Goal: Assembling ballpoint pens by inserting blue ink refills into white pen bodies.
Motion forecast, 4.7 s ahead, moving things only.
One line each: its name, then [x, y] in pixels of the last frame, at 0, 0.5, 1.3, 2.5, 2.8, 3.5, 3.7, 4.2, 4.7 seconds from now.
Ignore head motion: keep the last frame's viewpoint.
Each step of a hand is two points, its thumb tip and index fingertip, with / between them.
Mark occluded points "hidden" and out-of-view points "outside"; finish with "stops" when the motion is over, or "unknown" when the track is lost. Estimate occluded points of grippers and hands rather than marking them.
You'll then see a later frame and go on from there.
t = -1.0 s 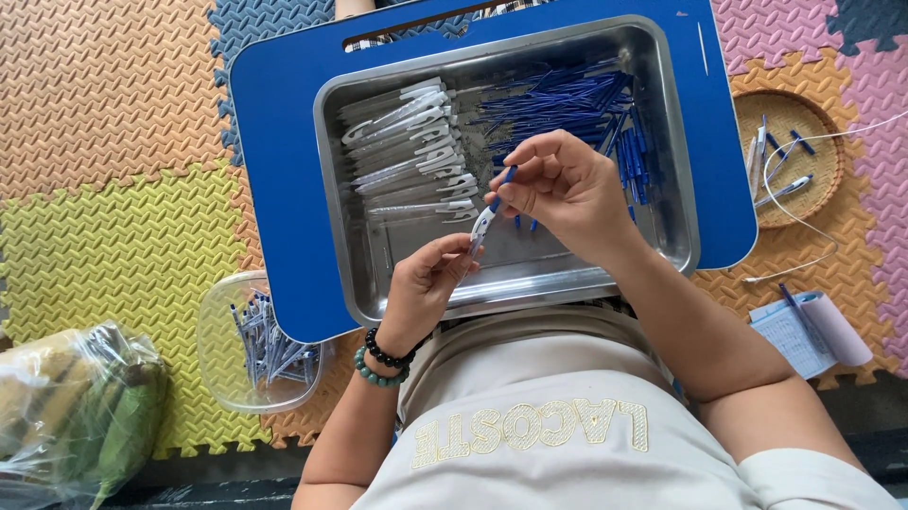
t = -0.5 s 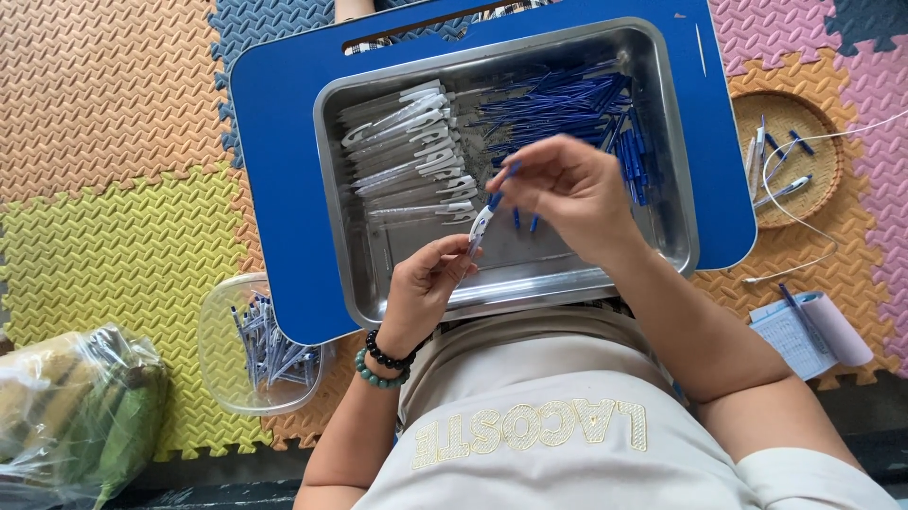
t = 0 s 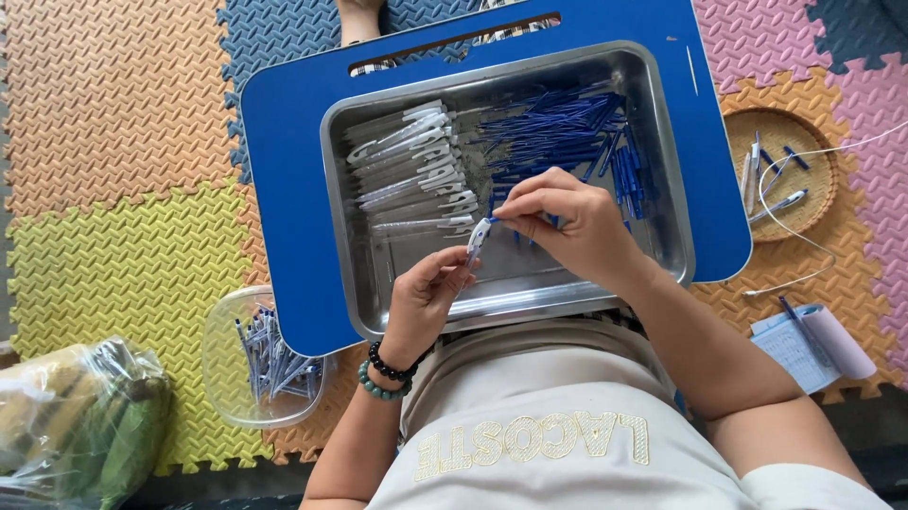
blue pen insert: [495, 218] [520, 220] [502, 209] [517, 221] [518, 231] [515, 231] [517, 227] [500, 197] [503, 198]
left hand: [467, 270]/[472, 250] [466, 273]/[471, 250] [467, 272]/[472, 251] [453, 262]/[467, 245] [445, 264]/[462, 249] [440, 266]/[459, 250] [447, 268]/[461, 247] [460, 274]/[471, 249] [463, 284]/[470, 254]
right hand: [506, 221]/[498, 214] [519, 229]/[511, 210] [513, 195]/[511, 188] [533, 217]/[527, 215] [537, 219]/[523, 218] [530, 225]/[523, 219] [533, 223]/[525, 212] [500, 197]/[491, 194] [494, 204]/[495, 202]

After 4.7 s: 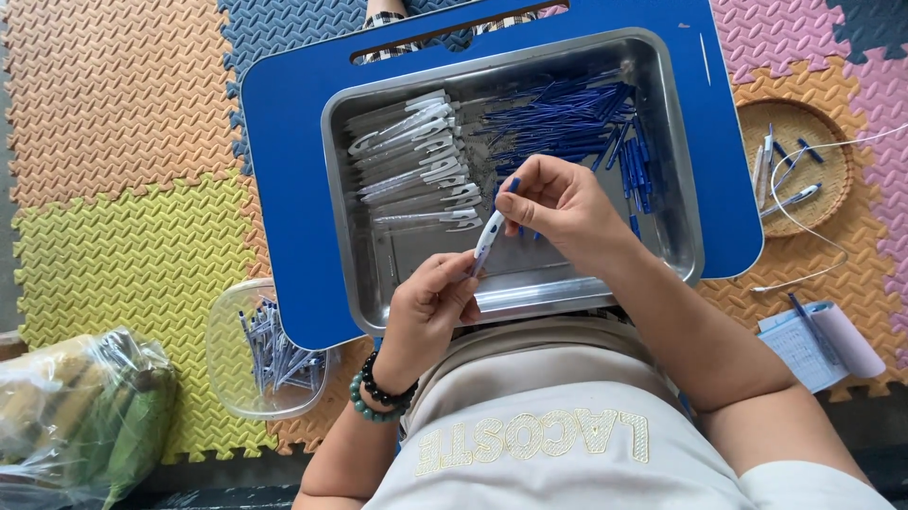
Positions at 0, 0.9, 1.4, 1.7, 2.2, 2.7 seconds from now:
blue pen insert: [509, 194] [511, 195] [507, 191] [495, 199] [499, 212] [500, 203]
right hand: [499, 200]/[501, 198] [504, 199]/[506, 199] [499, 190]/[495, 192] [482, 202]/[485, 204] [492, 219]/[489, 214] [492, 216]/[493, 209]

